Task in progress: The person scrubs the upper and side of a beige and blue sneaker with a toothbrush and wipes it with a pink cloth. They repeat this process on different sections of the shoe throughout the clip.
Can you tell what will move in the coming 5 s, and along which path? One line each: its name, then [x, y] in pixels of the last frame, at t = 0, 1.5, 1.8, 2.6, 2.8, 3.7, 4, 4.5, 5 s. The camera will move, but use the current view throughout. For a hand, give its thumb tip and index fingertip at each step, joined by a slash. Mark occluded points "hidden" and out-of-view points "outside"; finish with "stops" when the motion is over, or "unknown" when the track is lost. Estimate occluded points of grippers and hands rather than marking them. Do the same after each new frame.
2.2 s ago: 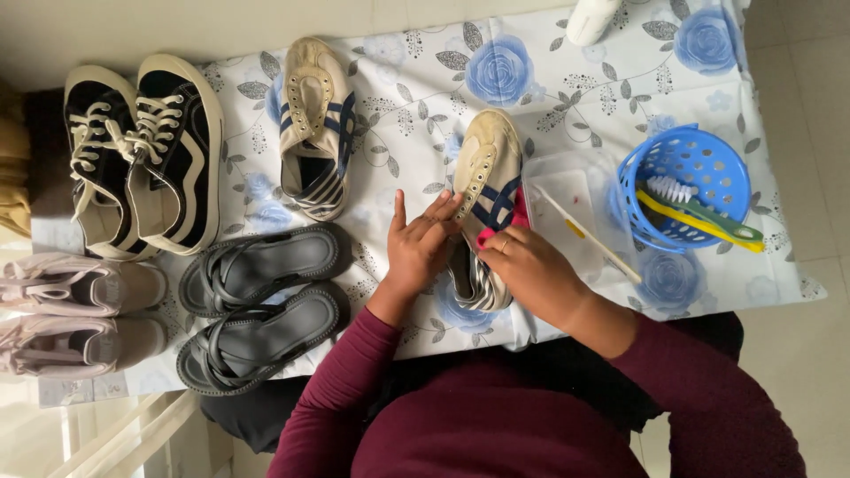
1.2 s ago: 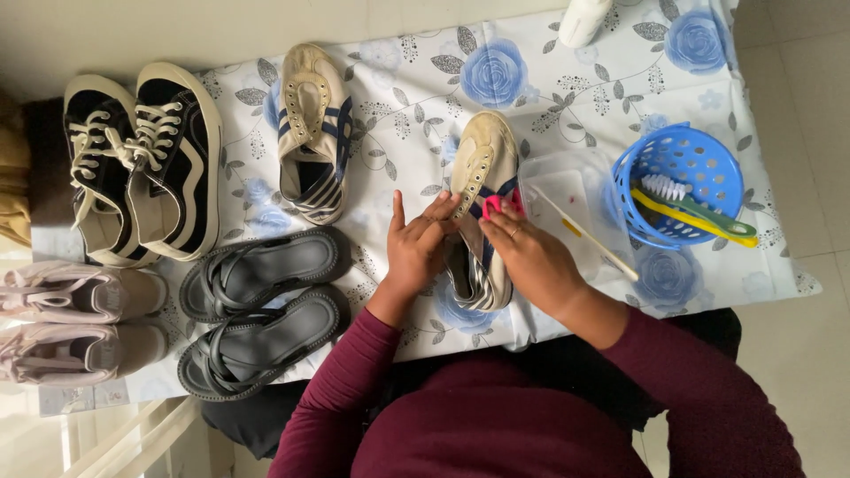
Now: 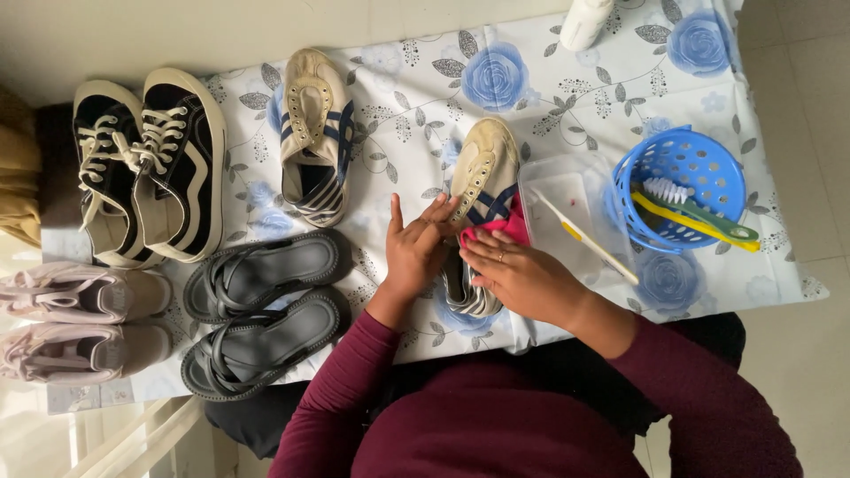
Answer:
beige sneaker with blue stripes: [481, 212] [472, 208] [475, 198] [469, 203] [461, 200] [477, 203] [460, 190] [460, 195] [465, 197]
pink cloth: [502, 228] [520, 216] stops
left hand: [451, 225]/[458, 231] [431, 221]/[440, 222] [473, 234]/[452, 211] [485, 301]/[460, 277] [494, 298]/[474, 278] [460, 276]/[460, 289] [481, 279]/[472, 287] [462, 281]/[444, 265] [463, 212]/[479, 186]
right hand: [469, 281]/[457, 250] [452, 291]/[472, 228] [498, 261]/[497, 211] [490, 296]/[481, 240] [495, 288]/[475, 242] [457, 284]/[493, 226] [501, 261]/[485, 227] [491, 281]/[479, 252] [480, 300]/[486, 253]

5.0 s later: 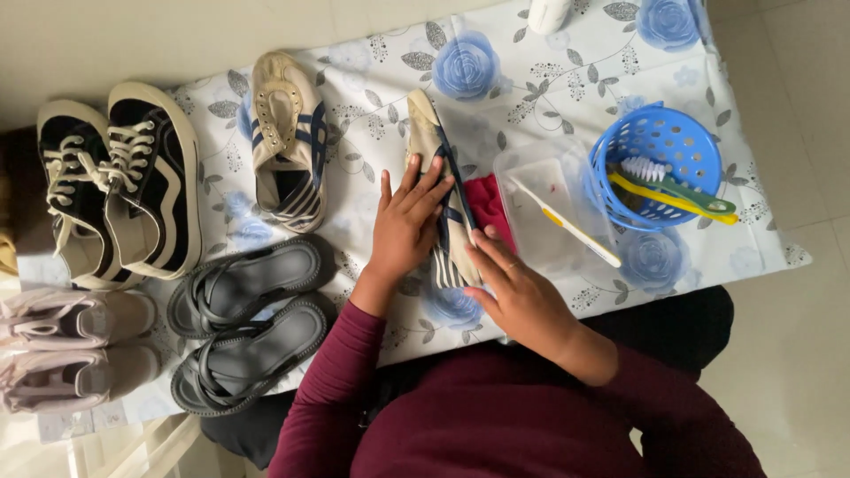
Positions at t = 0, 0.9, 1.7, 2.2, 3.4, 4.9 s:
white and yellow toothbrush: [563, 222] [551, 222] [546, 226] [560, 210] [541, 227] [504, 202]
left hand: [440, 205]/[454, 178] [442, 205]/[454, 178] [447, 208]/[452, 176] [445, 207]/[451, 176] [445, 206]/[451, 175] [449, 213]/[434, 171]
right hand: [463, 292]/[465, 245] [576, 246]/[561, 222] [571, 265]/[540, 219] [582, 263]/[559, 210] [569, 269]/[538, 210] [548, 233]/[504, 197]

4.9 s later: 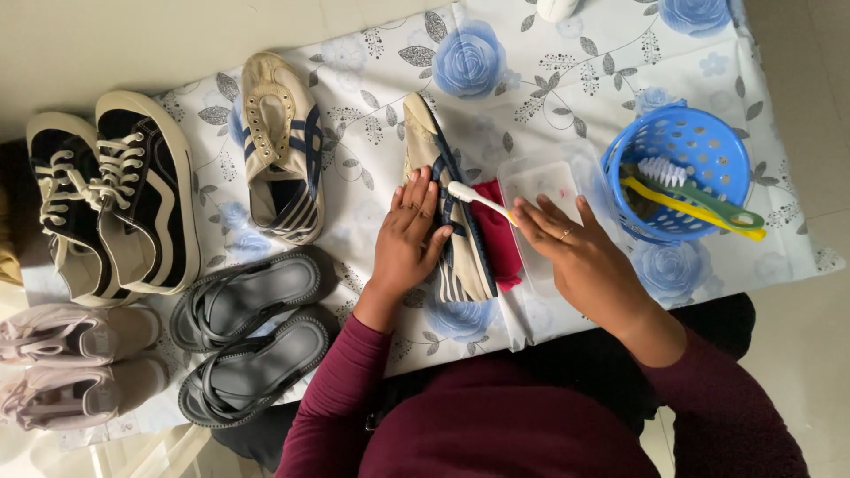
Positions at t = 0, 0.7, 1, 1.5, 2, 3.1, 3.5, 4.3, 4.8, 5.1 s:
white and yellow toothbrush: [510, 215] [504, 241] [504, 239] [508, 234] [511, 234] [507, 243] [509, 220] [507, 229] stops
left hand: [452, 225]/[435, 182] [466, 239]/[435, 181] [465, 241]/[433, 182] [465, 241]/[434, 182] [466, 242]/[438, 183] [468, 245]/[438, 183] [469, 248]/[438, 184] [473, 260]/[439, 184] stops
right hand: [557, 247]/[510, 211] [558, 264]/[504, 232] [557, 267]/[508, 235] [563, 265]/[511, 226] [570, 264]/[515, 228] [575, 266]/[515, 235] [569, 246]/[511, 212] [558, 251]/[514, 225] [554, 252]/[513, 226] [549, 248]/[509, 224]

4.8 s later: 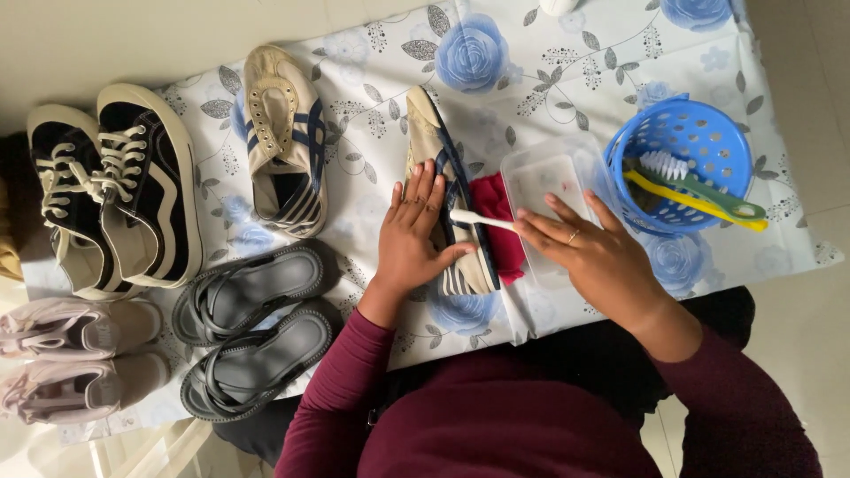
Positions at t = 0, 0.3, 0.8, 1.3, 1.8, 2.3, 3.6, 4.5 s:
white and yellow toothbrush: [511, 226] [508, 224] [518, 228] [528, 230] [516, 225] [512, 216] [514, 231] [512, 243]
left hand: [482, 250]/[442, 176] [482, 248]/[443, 176] [481, 249]/[442, 177] [481, 250]/[442, 177] [481, 252]/[441, 176] [482, 254]/[443, 175] [481, 260]/[442, 176] [480, 282]/[443, 177]
right hand: [558, 244]/[518, 218] [553, 240]/[514, 216] [564, 245]/[525, 220] [581, 249]/[535, 221] [563, 244]/[521, 218] [558, 236]/[515, 206] [564, 248]/[516, 223] [567, 256]/[521, 238]

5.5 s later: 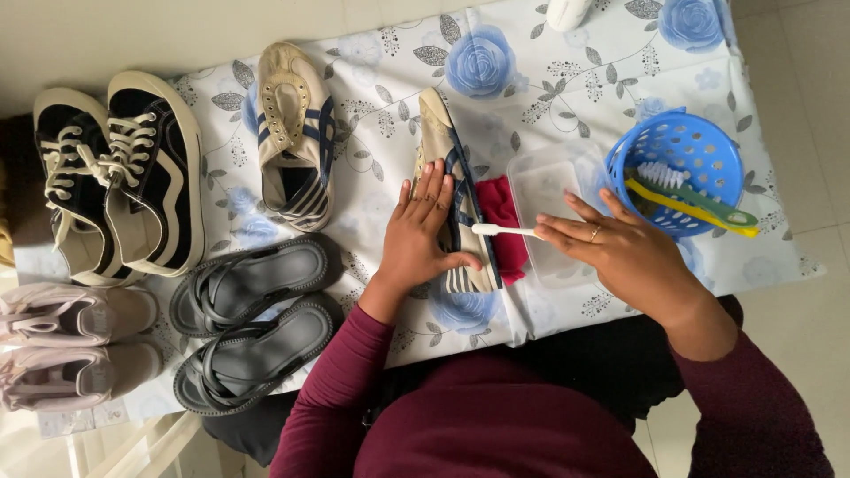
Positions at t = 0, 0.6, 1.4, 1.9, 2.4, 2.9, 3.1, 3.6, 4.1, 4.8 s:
white and yellow toothbrush: [531, 232] [519, 233] [494, 236] [490, 227] [494, 225] [495, 242] [500, 247] [571, 216] [564, 234] [570, 231]
right hand: [597, 242]/[539, 225] [577, 242]/[527, 224] [545, 248]/[509, 229] [549, 229]/[502, 217] [551, 225]/[505, 213] [556, 245]/[503, 233] [561, 256]/[508, 239] [628, 253]/[581, 212] [593, 267]/[575, 238] [510, 268]/[510, 263]

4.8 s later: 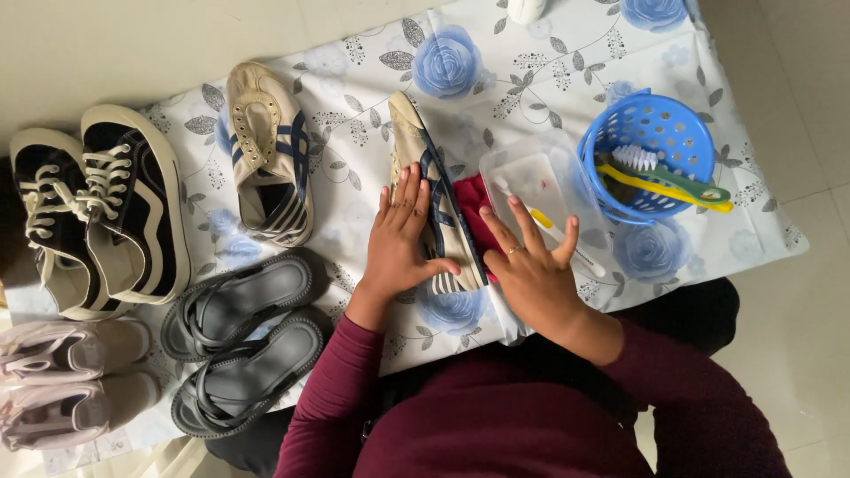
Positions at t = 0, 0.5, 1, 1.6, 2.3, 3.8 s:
pink cloth: [475, 220] [477, 226] [489, 276] [446, 242] [441, 240] [476, 245]
left hand: [466, 279]/[428, 180] [463, 278]/[425, 181] [464, 272]/[425, 181] [461, 248]/[423, 177] [451, 239]/[422, 178] [465, 276]/[425, 180]
right hand: [492, 266]/[491, 260] [502, 278]/[498, 260] [490, 291]/[498, 288] [439, 189]/[443, 188] [440, 215]/[435, 208] [497, 221]/[470, 212]

